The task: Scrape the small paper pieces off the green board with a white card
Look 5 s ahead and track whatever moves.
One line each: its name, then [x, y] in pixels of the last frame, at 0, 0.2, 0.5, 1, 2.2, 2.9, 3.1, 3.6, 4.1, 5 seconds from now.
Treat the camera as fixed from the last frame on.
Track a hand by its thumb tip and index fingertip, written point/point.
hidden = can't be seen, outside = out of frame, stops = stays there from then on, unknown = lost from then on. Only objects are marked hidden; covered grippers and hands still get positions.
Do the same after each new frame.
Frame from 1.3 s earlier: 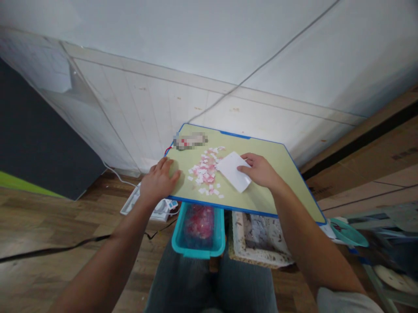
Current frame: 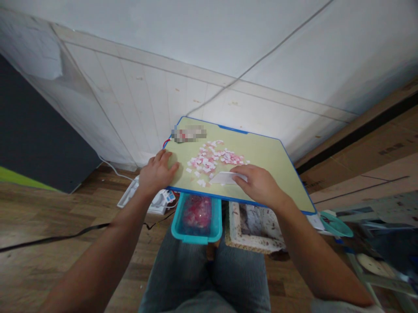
white card: [225, 178] [248, 185] [227, 180] [255, 188] [259, 173] [254, 164] [251, 167] [254, 174] [262, 198] [271, 197]
right hand: [236, 177]/[230, 175] [251, 185]/[244, 183] [238, 181]/[229, 178] [271, 194]/[260, 189] [274, 178]/[265, 174] [266, 169]/[259, 165] [264, 170]/[256, 167] [269, 178]/[260, 174] [282, 206]/[270, 201] [290, 206]/[279, 200]

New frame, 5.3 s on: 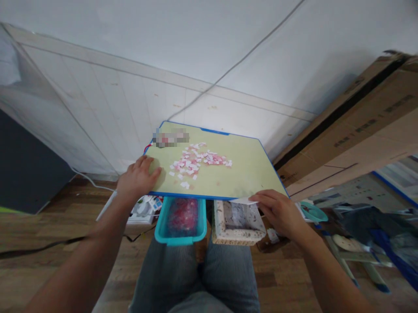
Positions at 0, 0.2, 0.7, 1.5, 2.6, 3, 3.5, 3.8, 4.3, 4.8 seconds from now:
white card: [244, 201] [243, 182] [199, 181] [202, 180] [200, 193] [217, 188] [241, 188] [250, 199] [260, 198] [250, 166]
left hand: [160, 169]/[154, 160] [158, 169]/[153, 160] [146, 180]/[145, 171] [153, 158]/[149, 149] [157, 159]/[151, 153] [158, 159]/[151, 153] [159, 159]/[150, 152] [159, 159]/[149, 153] [159, 158]/[149, 153] [155, 154]/[148, 151]
right hand: [259, 202]/[250, 200] [252, 186]/[246, 182] [208, 183]/[203, 179] [209, 183]/[206, 178] [213, 196]/[202, 191] [230, 192]/[218, 186] [254, 194]/[242, 188] [266, 206]/[253, 197] [275, 206]/[263, 198] [255, 166]/[254, 160]

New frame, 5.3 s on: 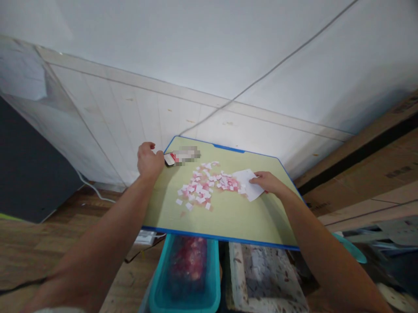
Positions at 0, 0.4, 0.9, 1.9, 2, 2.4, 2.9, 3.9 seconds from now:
white card: [248, 183] [232, 186] [231, 185] [246, 206] [236, 205] [251, 196] [240, 201] [253, 223]
left hand: [160, 153]/[156, 146] [163, 155]/[164, 151] stops
right hand: [251, 182]/[250, 181] [237, 183]/[232, 176] [234, 183]/[231, 176] [251, 201]/[245, 190] [244, 201]/[237, 189] [254, 193]/[249, 184] [249, 200]/[242, 189] [270, 227]/[260, 224]

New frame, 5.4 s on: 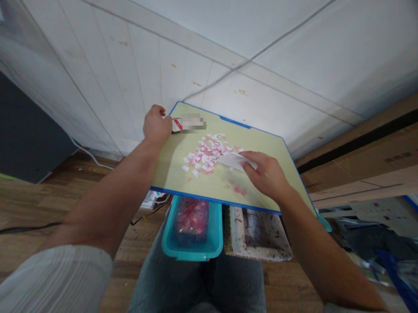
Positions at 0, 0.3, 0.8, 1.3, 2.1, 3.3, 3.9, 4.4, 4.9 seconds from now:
white card: [235, 161] [218, 162] [217, 153] [222, 148] [204, 158] [226, 148] [213, 143] [218, 163] [219, 143]
pile of pink and white paper pieces: [208, 154] [206, 153] [203, 153] [205, 152] [199, 155] [208, 147] [221, 156] [209, 147] [215, 149]
right hand: [246, 162]/[237, 155] [231, 160]/[221, 152] [224, 151]/[218, 147] [226, 145]/[221, 142] [211, 155]/[202, 152] [230, 144]/[226, 141] [220, 138]/[217, 135] [228, 162]/[221, 159] [226, 143]/[223, 137]

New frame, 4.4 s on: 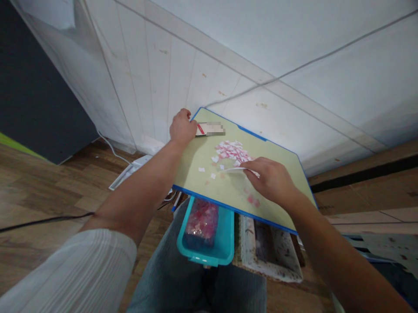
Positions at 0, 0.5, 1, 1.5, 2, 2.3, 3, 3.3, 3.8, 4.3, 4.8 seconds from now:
white card: [239, 170] [240, 151] [247, 177] [237, 161] [211, 163] [212, 145] [288, 196] [262, 192] [250, 186] [243, 184] [258, 176]
right hand: [249, 172]/[242, 168] [248, 152]/[244, 147] [258, 179]/[249, 176] [250, 165]/[243, 162] [223, 164]/[216, 160] [226, 148]/[219, 142] [296, 195]/[296, 192] [269, 197]/[268, 195] [257, 186]/[256, 181] [253, 184]/[250, 177] [265, 180]/[263, 172]

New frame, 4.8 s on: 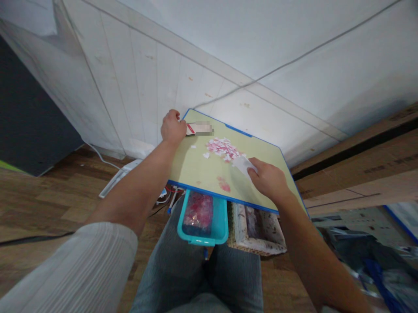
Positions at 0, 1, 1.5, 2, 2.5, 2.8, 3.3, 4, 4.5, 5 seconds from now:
white card: [244, 166] [208, 178] [231, 184] [258, 154] [231, 149] [228, 154] [236, 154] [234, 183] [228, 177] [230, 184]
pile of pink and white paper pieces: [223, 150] [223, 150] [223, 150] [223, 150] [216, 151] [209, 157] stops
left hand: [180, 122]/[180, 115] [171, 149]/[169, 143] [171, 148]/[168, 142] [173, 148]/[169, 142] [173, 147]/[168, 141] [173, 147]/[169, 141] [173, 147]/[169, 141] [170, 149]/[169, 140] [161, 156]/[162, 150] [161, 156]/[161, 150]
right hand: [250, 168]/[248, 163] [218, 180]/[209, 175] [238, 190]/[228, 187] [260, 150]/[260, 150] [233, 145]/[230, 145] [232, 149]/[229, 146] [241, 151]/[238, 146] [241, 180]/[233, 175] [235, 178]/[226, 172] [239, 189]/[229, 182]

